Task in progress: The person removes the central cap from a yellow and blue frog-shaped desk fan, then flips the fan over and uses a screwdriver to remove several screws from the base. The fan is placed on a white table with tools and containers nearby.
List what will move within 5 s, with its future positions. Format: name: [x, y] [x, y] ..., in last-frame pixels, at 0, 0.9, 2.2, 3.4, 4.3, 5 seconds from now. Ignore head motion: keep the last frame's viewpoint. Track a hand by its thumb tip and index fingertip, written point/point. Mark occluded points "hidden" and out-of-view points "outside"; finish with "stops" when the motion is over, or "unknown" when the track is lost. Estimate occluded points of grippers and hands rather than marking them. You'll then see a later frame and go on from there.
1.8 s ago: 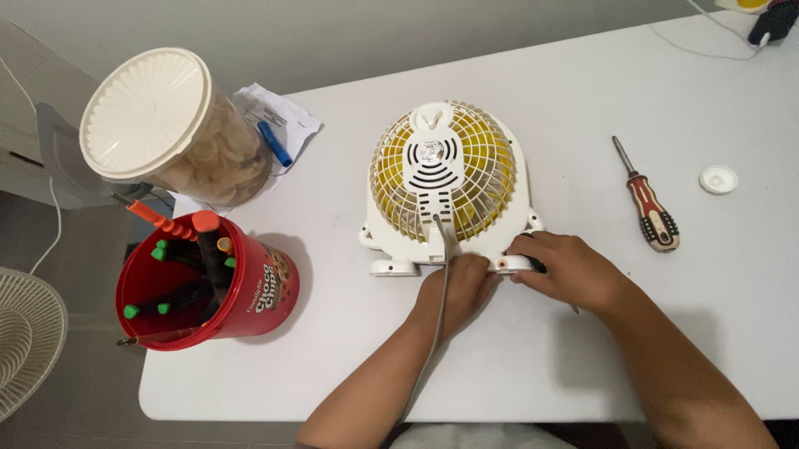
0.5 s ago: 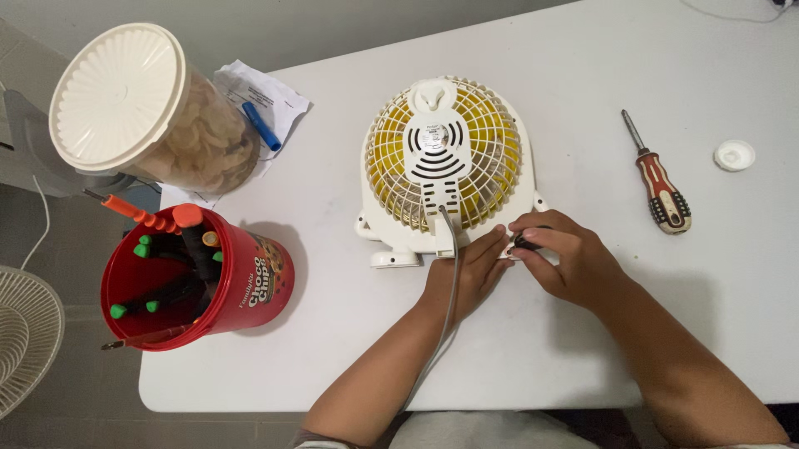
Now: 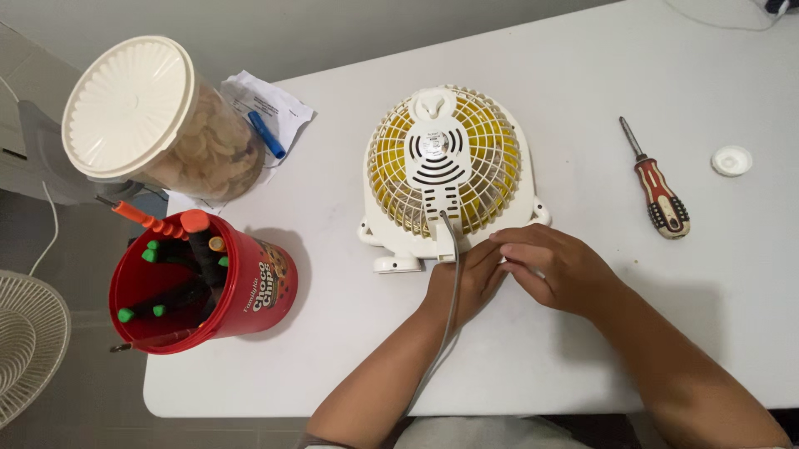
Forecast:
black-handled screwdriver: [512, 253] [511, 253] [518, 250] [576, 222] [469, 265] [415, 271]
left hand: [507, 265]/[505, 246] [506, 268]/[505, 244] [510, 266]/[506, 246] [462, 310]/[480, 293] [431, 289]/[415, 267] [426, 283]/[410, 267]
right hand: [506, 265]/[504, 249] [501, 266]/[513, 240] [519, 258]/[512, 225] [560, 237]/[594, 206] [470, 279]/[489, 243] [413, 289]/[413, 257]

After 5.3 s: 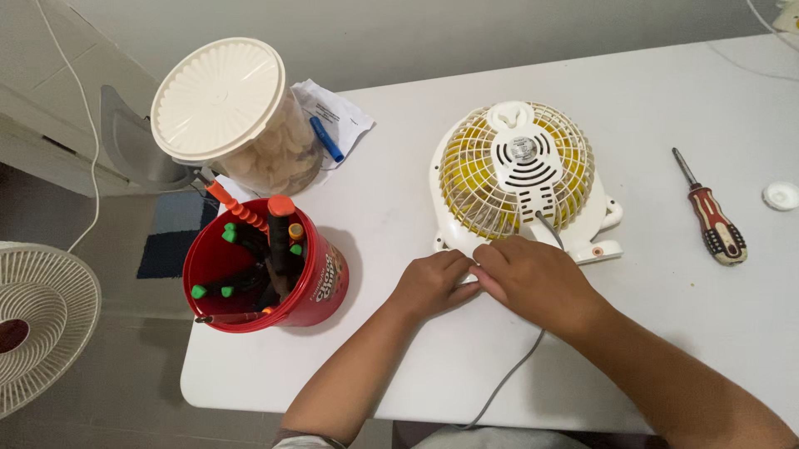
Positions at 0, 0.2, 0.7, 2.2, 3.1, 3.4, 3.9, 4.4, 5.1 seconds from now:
right hand: [476, 277]/[487, 262] [476, 282]/[484, 267] [481, 288]/[484, 265] [476, 286]/[476, 262] [475, 281]/[478, 259] [467, 292]/[471, 269] [467, 293]/[469, 263] [470, 285]/[471, 261] [472, 287]/[472, 257]

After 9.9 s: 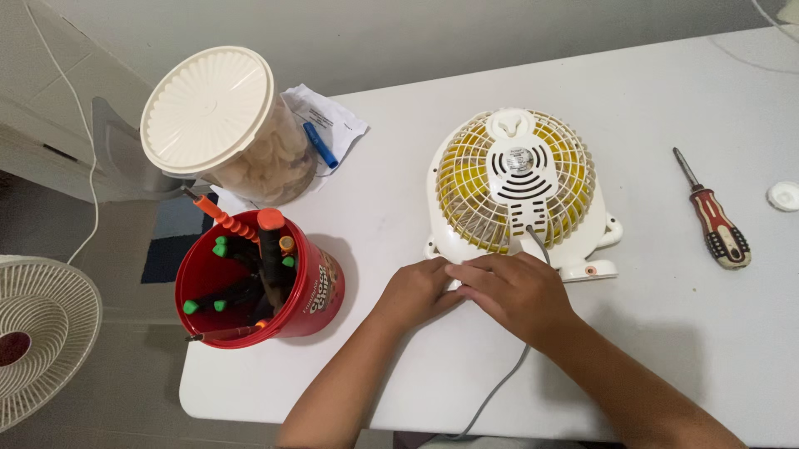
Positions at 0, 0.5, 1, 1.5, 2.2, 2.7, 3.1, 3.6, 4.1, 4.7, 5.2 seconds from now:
right hand: [460, 294]/[454, 266] [465, 295]/[456, 264] [468, 296]/[461, 271] [471, 296]/[464, 272] [460, 297]/[457, 265] [465, 295]/[460, 267] [462, 292]/[455, 263] [463, 295]/[453, 258] [463, 290]/[457, 258] [481, 287]/[462, 265] [468, 291]/[461, 261]

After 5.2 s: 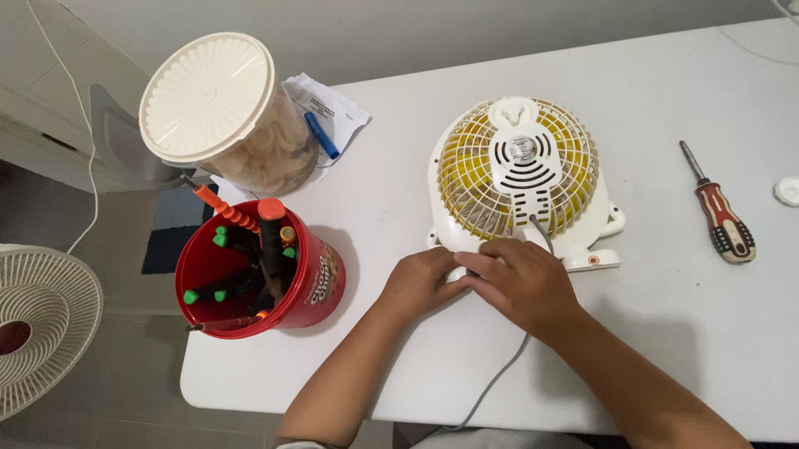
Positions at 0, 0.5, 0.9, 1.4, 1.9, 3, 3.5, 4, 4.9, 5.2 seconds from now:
white and yellow desk fan: [519, 183] [520, 184] [520, 183] [520, 183] [521, 184] [521, 185] [524, 185] [504, 215] stops
black-handled screwdriver: [473, 273] [476, 276] [475, 277] [474, 277] [474, 276] [495, 277] [569, 217] [588, 133] [628, 214] [643, 200]
gray power cord: [523, 344] [523, 344] [523, 344] [523, 344] [523, 344] [523, 344] [523, 344] [523, 344] [598, 298] [616, 306]
left hand: [469, 285]/[463, 262] [468, 287]/[465, 261] [468, 286]/[458, 267] [465, 285]/[456, 267] [469, 286]/[458, 268] [467, 292]/[457, 266] [477, 292]/[479, 272] [559, 301]/[561, 292] [522, 429]/[516, 388] outside
right hand: [468, 284]/[462, 254] [475, 290]/[466, 263] [476, 289]/[467, 262] [467, 294]/[462, 266] [471, 287]/[462, 260] [502, 283]/[486, 260] [570, 229]/[555, 206] [587, 125]/[573, 112] [609, 217]/[609, 205] [626, 196]/[638, 182]

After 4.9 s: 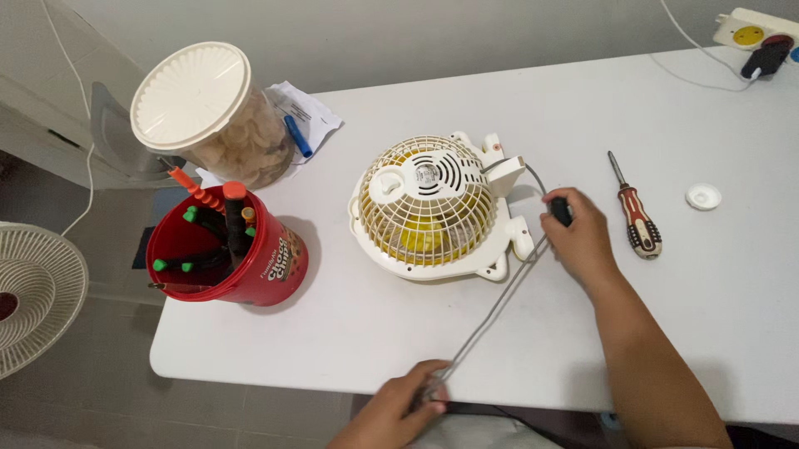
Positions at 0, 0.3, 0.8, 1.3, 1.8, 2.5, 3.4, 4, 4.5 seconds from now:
black-handled screwdriver: [559, 215] [576, 202] [632, 185] [624, 195] [539, 229] [504, 265] [496, 269] [496, 264] [495, 259]
gray power cord: [509, 287] [529, 296] [613, 264] [649, 270] [656, 258] stops
left hand: [441, 409]/[445, 374] [416, 435]/[420, 432] [602, 433]/[603, 428] [697, 427]/[703, 414] [454, 267]/[443, 227] [447, 273]/[422, 216] stops
right hand: [541, 217]/[544, 206] [561, 198]/[571, 185] [608, 179]/[616, 172] [600, 196]/[603, 190] [526, 239]/[546, 215] [494, 272]/[507, 250] [486, 275]/[488, 254] [480, 270]/[513, 258] [493, 273]/[494, 253]

